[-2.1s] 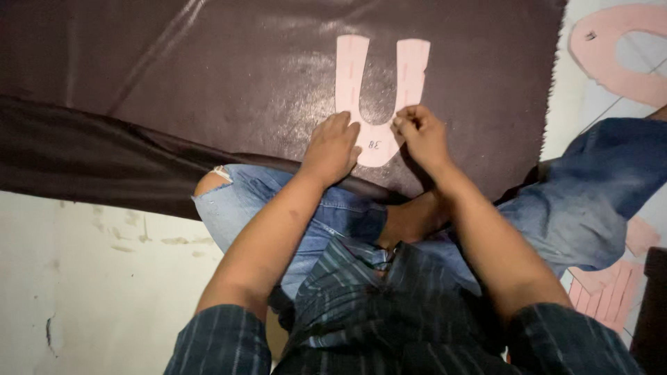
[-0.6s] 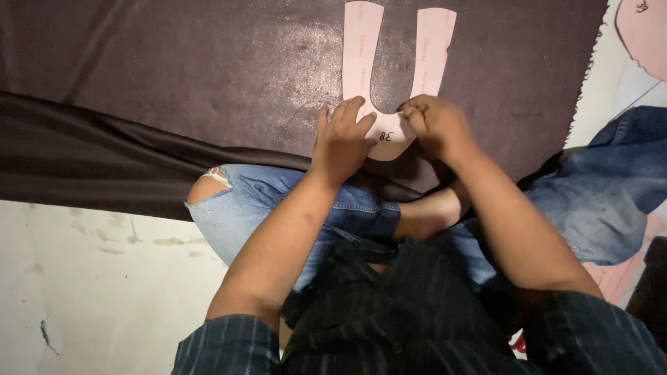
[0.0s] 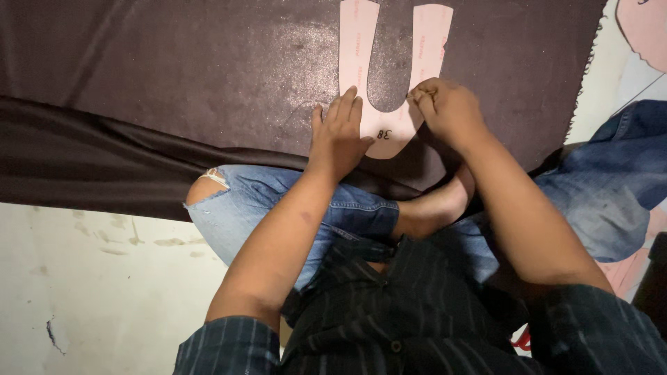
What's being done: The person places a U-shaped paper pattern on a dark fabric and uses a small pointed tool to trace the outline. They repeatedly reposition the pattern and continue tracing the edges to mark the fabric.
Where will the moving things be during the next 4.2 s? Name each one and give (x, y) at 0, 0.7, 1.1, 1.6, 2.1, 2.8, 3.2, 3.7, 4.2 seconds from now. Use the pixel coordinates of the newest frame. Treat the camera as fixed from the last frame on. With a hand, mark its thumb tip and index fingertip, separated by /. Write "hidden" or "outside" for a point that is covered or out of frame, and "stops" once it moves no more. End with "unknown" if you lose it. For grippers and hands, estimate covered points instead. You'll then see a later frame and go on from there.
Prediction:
small pointed tracing tool: (417, 94) (377, 100) (420, 63) (420, 59) (417, 93) (423, 36) (422, 61) (400, 109) (427, 12)
right hand: (419, 94)/(417, 93) (375, 102)/(375, 100) (421, 63)/(423, 63) (421, 59)/(423, 60) (421, 94)/(419, 93) (429, 32)/(429, 32) (426, 59)/(427, 60) (399, 110)/(398, 111) (428, 7)/(429, 10)

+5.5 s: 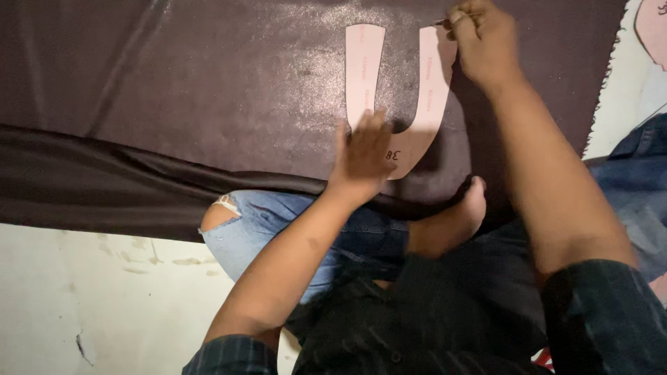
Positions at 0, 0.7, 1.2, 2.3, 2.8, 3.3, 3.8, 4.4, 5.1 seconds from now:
small pointed tracing tool: (452, 20) (443, 27) (436, 28) (465, 28) (460, 26) (464, 32) (461, 40) (451, 67) (450, 75)
left hand: (398, 167)/(388, 121) (414, 145)/(425, 87) (413, 145)/(423, 85) (411, 143)/(426, 85) (413, 143)/(427, 84) (413, 142)/(424, 83) (413, 143)/(425, 82) stops
right hand: (457, 13)/(452, 16) (446, 25)/(443, 24) (437, 25)/(432, 25) (474, 27)/(469, 28) (460, 25)/(456, 27) (467, 32)/(466, 33) (466, 41)/(463, 39) (454, 65)/(454, 62) (455, 74)/(455, 69)

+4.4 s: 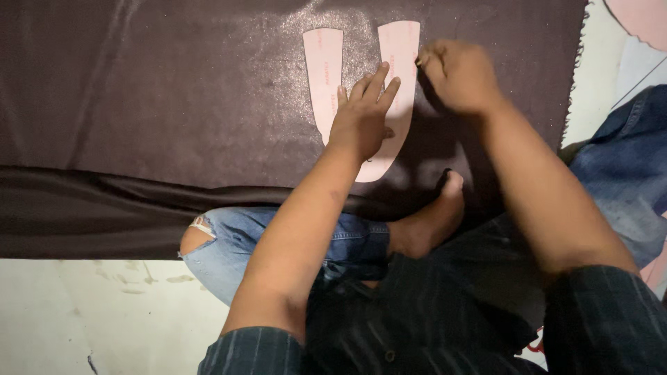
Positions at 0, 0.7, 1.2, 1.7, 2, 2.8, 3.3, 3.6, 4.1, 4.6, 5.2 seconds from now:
small pointed tracing tool: (423, 59) (423, 68) (422, 81) (418, 116) (422, 48) (419, 122) (412, 116) (418, 79) (420, 104) (422, 111) (416, 124)
left hand: (390, 138)/(397, 79) (389, 143)/(397, 76) (383, 142)/(395, 74) (383, 144)/(394, 77) (385, 144)/(395, 77) (385, 136)/(390, 115) (367, 152)/(377, 133) (355, 155)/(377, 132) (359, 159)/(351, 121) stops
right hand: (426, 57)/(426, 54) (426, 66)/(428, 61) (425, 78)/(423, 73) (415, 116)/(418, 113) (424, 38)/(426, 39) (417, 123)/(418, 117) (413, 115)/(412, 112) (418, 78)/(419, 73) (417, 108)/(416, 102) (423, 115)/(423, 107) (416, 129)/(415, 122)

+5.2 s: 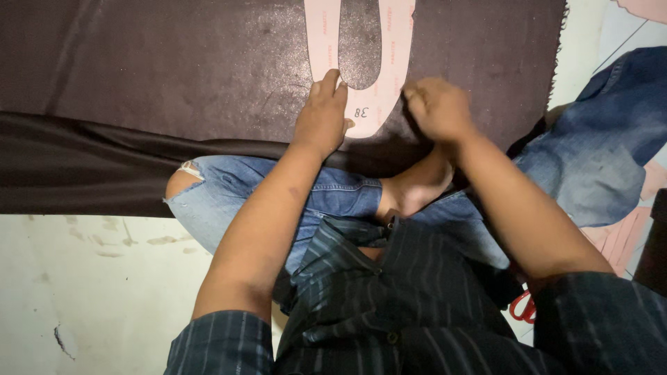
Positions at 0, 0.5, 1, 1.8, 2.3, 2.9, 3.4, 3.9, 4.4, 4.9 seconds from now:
small pointed tracing tool: (409, 91) (405, 104) (387, 126) (395, 117) (390, 123) (382, 132) (370, 136) (359, 135) (390, 121) (339, 115)
left hand: (348, 126)/(343, 86) (345, 127)/(344, 89) (347, 128)/(346, 88) (350, 127)/(347, 87) (348, 126)/(345, 86) (340, 124)/(349, 87) (341, 121)/(349, 87) (341, 121)/(350, 87) (342, 120)/(350, 89) (334, 109)/(348, 92)
right hand: (408, 95)/(408, 88) (406, 106)/(404, 99) (389, 130)/(389, 123) (395, 120)/(390, 116) (392, 124)/(388, 122) (385, 140)/(381, 135) (373, 144)/(368, 137) (360, 141)/(358, 136) (390, 122)/(388, 120) (340, 125)/(338, 121)

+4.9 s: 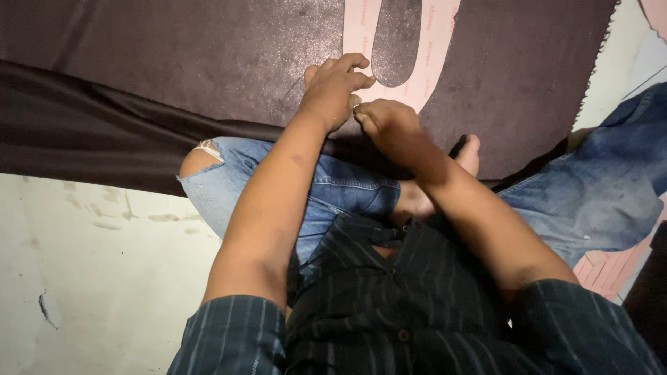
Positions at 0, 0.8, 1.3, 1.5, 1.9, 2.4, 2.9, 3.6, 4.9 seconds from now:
pink U-shaped paper pattern marked 38: (390, 94) (390, 94) (390, 94) (390, 94) (390, 94) (390, 94) (390, 94) (390, 94) (300, 53)
small pointed tracing tool: (360, 109) (359, 117) (434, 104) (418, 82) (368, 114) (367, 110) (358, 70) (362, 23) (436, 84)
left hand: (355, 102)/(371, 86) (356, 103)/(372, 87) (363, 115)/(375, 83) (391, 122)/(389, 111) (409, 141)/(405, 136) (412, 144)/(410, 144) (406, 135)/(394, 117) (409, 139)/(385, 112) (274, 58)/(272, 48)
right hand: (360, 119)/(358, 115) (362, 131)/(361, 127) (438, 108)/(436, 101) (425, 87)/(418, 80) (371, 116)/(367, 115) (376, 113)/(374, 116) (363, 71)/(359, 74) (363, 25)/(359, 25) (431, 88)/(419, 83)

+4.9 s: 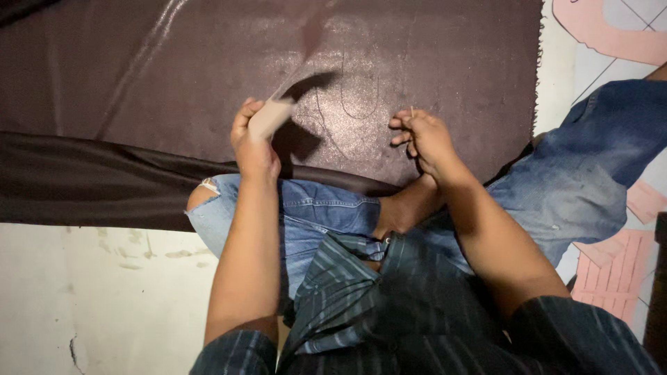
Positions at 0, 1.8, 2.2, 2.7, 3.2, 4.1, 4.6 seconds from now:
pink U-shaped paper pattern marked 38: (279, 102) (367, 41) (360, 38) (364, 40) (363, 40) (337, 14) (327, 13)
small pointed tracing tool: (412, 115) (425, 106) (411, 114) (416, 113) (414, 114) (414, 89) (400, 99)
right hand: (407, 119)/(397, 116) (411, 111)/(411, 108) (400, 123)/(400, 106) (403, 122)/(407, 105) (402, 122)/(404, 105) (398, 94)/(398, 89) (391, 106)/(396, 92)

